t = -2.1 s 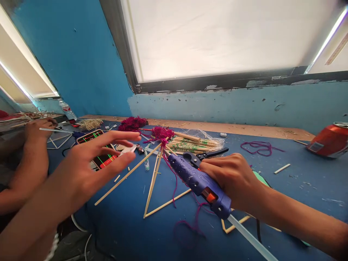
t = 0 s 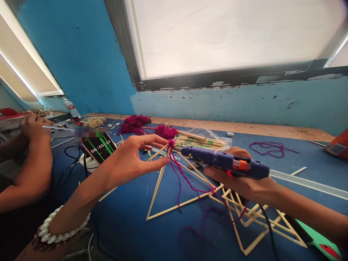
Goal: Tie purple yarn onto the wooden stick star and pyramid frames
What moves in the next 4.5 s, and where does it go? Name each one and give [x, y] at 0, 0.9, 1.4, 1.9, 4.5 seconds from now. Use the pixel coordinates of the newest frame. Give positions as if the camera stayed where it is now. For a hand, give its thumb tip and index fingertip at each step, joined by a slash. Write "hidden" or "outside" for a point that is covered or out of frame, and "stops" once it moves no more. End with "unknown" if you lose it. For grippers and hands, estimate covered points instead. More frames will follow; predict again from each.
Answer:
blue hot glue gun: hidden hidden hidden [228, 162] [257, 229]
wooden stick pyramid frame: [163, 181] [169, 181] [169, 181] [170, 181] [167, 199]
left hand: [172, 159]/[170, 147] [174, 154]/[169, 149] [171, 153]/[170, 149] [173, 153]/[172, 151] outside

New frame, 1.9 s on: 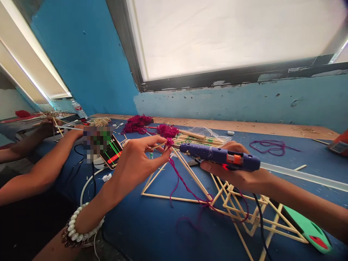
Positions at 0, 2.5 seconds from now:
blue hot glue gun: [220, 157] [243, 215]
wooden stick pyramid frame: [167, 174] [163, 188]
left hand: [171, 149]/[170, 147] outside/[229, 251]
right hand: [202, 167]/[225, 173] outside

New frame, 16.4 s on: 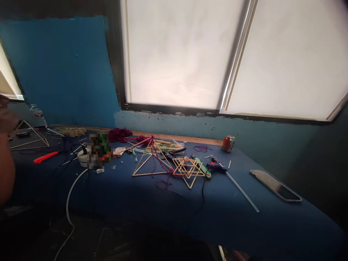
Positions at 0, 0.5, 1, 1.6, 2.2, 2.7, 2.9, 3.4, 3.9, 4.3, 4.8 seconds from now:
wooden stick pyramid frame: [151, 157] [151, 157] [151, 157] [150, 155] [145, 153] [147, 152] [146, 151] [148, 152] stops
long purple yarn strand: [163, 174] [163, 174] [163, 174] [163, 174] [163, 174] [169, 178] [170, 176] [170, 169] [170, 157] [174, 144] [182, 143]

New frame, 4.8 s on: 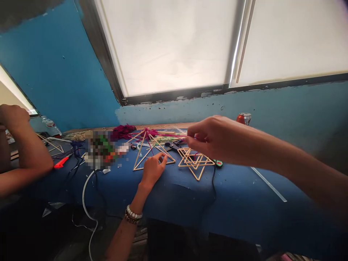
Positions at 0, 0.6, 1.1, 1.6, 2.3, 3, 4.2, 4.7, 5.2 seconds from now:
long purple yarn strand: [177, 136] [150, 156] [148, 155] [152, 155] [155, 158] [156, 172] [168, 190] [181, 195] [167, 172]
left hand: [167, 155]/[168, 158] [149, 155]/[159, 157] [144, 163]/[153, 161] [149, 136]/[157, 141] [153, 137]/[154, 140] [152, 138]/[153, 140] [152, 136]/[151, 138] [151, 138]/[151, 139] [150, 154]/[149, 154]
right hand: [187, 141]/[196, 150] [164, 152]/[166, 157] [148, 141]/[150, 144] [147, 141]/[153, 145] [159, 174]/[161, 178] [174, 226]/[178, 225] [177, 241]/[179, 254] unknown

